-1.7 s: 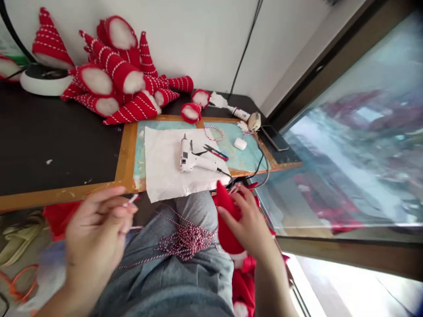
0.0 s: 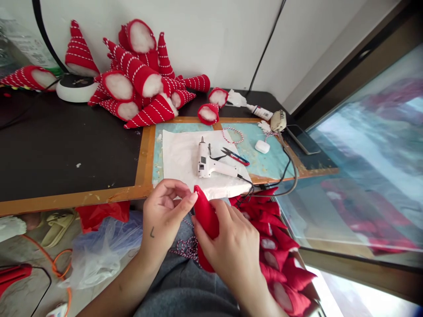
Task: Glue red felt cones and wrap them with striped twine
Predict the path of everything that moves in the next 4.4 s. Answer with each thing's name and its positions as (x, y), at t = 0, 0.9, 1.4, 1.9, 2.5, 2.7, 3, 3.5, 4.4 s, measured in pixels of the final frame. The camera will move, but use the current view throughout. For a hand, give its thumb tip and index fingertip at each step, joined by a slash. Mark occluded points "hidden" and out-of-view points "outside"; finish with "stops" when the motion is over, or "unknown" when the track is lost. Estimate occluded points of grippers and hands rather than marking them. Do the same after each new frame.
red felt cone with white stuffing: (206, 222) (201, 220) (199, 221) (197, 222) (193, 224) (193, 226) (195, 242) (200, 241) (197, 251)
red and white striped twine: (188, 247) (189, 249) (188, 252) (186, 251) (182, 252) (182, 253) (177, 252) (177, 248) (174, 245)
left hand: (195, 191)/(188, 191) (178, 182)/(180, 184) (193, 186)/(183, 184) (191, 191)/(182, 183) (184, 192)/(178, 179) (185, 193)/(174, 177) (168, 208)/(184, 195) (181, 216)/(179, 219) (182, 205)/(182, 208)
right hand: (199, 214)/(208, 215) (196, 214)/(204, 215) (194, 216)/(202, 217) (193, 217)/(201, 218) (188, 222)/(196, 220) (187, 224)/(195, 221) (185, 235)/(190, 225) (188, 235)/(196, 212) (198, 218)/(188, 217)

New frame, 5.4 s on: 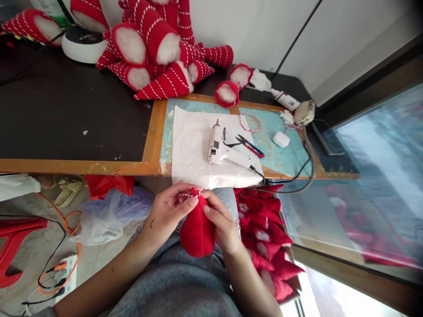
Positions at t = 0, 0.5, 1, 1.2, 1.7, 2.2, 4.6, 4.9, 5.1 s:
red felt cone with white stuffing: (197, 227) (197, 228) (198, 214) (199, 209) (201, 221) (203, 235) (196, 206) (193, 204) (195, 199)
red and white striped twine: (184, 197) (188, 196) (190, 187) (201, 241) (176, 231) (174, 234) (214, 241) (198, 246) (193, 239)
left hand: (198, 198)/(200, 186) (206, 210)/(204, 183) (201, 194)/(196, 183) (192, 195)/(189, 195) (186, 191)/(184, 196) (196, 199)/(203, 196) (192, 180)/(191, 184) (189, 176)/(187, 180) (194, 176)/(193, 175)
right hand: (202, 205)/(194, 201) (206, 200)/(199, 193) (194, 206)/(198, 194) (198, 199)/(198, 191) (207, 200)/(200, 195) (202, 204)/(189, 202) unknown

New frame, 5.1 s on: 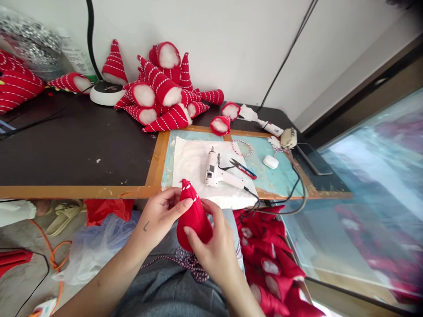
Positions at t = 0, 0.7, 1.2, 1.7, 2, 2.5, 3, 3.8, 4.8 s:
red felt cone with white stuffing: (193, 220) (198, 229) (200, 221) (206, 209) (204, 216) (207, 240) (197, 227) (206, 225) (196, 215)
red and white striped twine: (190, 262) (210, 273) (202, 263) (203, 259) (202, 265) (176, 257) (208, 266) (196, 266) (196, 262)
left hand: (192, 198)/(191, 198) (191, 196)/(187, 200) (201, 202)/(199, 201) (197, 204)/(191, 207) (194, 201)/(189, 204) (205, 215)/(211, 217) (201, 208)/(199, 211) (192, 210)/(185, 217) (196, 202)/(191, 199)
right hand: (189, 226)/(201, 202) (206, 223)/(199, 210) (209, 231)/(203, 202) (200, 212)/(208, 198) (200, 215)/(203, 202) (214, 231)/(196, 227) (204, 227)/(203, 206) (211, 217)/(203, 207) (195, 226)/(203, 208)

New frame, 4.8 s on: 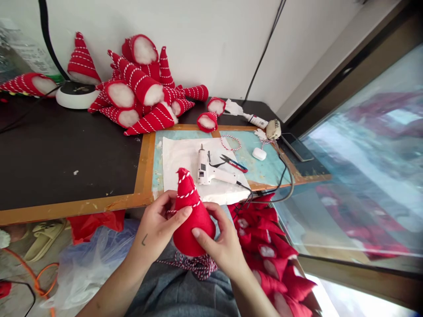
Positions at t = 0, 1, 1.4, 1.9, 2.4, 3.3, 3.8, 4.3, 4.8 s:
red felt cone with white stuffing: (192, 217) (205, 241) (195, 219) (199, 223) (197, 227) (199, 221) (189, 213) (190, 215) (201, 216)
red and white striped twine: (197, 265) (178, 257) (204, 266) (202, 272) (217, 266) (203, 274) (196, 265) (199, 268) (201, 269)
left hand: (191, 205)/(185, 201) (193, 219)/(193, 210) (192, 207)/(190, 202) (186, 213)/(184, 209) (184, 213)/(194, 209) (184, 217)/(188, 210) (190, 210)/(184, 207) (192, 212)/(187, 204) (191, 217)/(193, 205)
right hand: (192, 229)/(198, 209) (210, 224)/(193, 223) (209, 217)/(198, 206) (214, 220)/(194, 214) unknown

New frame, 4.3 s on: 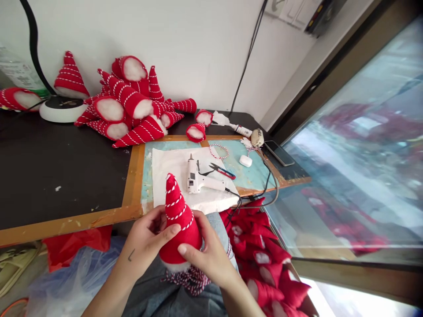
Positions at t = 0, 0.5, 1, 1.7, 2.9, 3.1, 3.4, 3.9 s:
red felt cone with white stuffing: (179, 225) (191, 225) (184, 215) (198, 215) (201, 217) (197, 218) (190, 209) (201, 210)
red and white striped twine: (189, 279) (191, 280) (195, 270) (198, 269) (193, 271) stops
left hand: (181, 222)/(177, 214) (180, 226)/(183, 215) (183, 220)/(176, 218) (166, 228)/(163, 238) (192, 227)/(195, 218) (188, 223)/(195, 222) (186, 220)/(179, 220) (181, 231)/(174, 240)
right hand: (178, 242)/(182, 215) (201, 224)/(186, 226) (197, 225)/(190, 211) (204, 222)/(202, 213) unknown

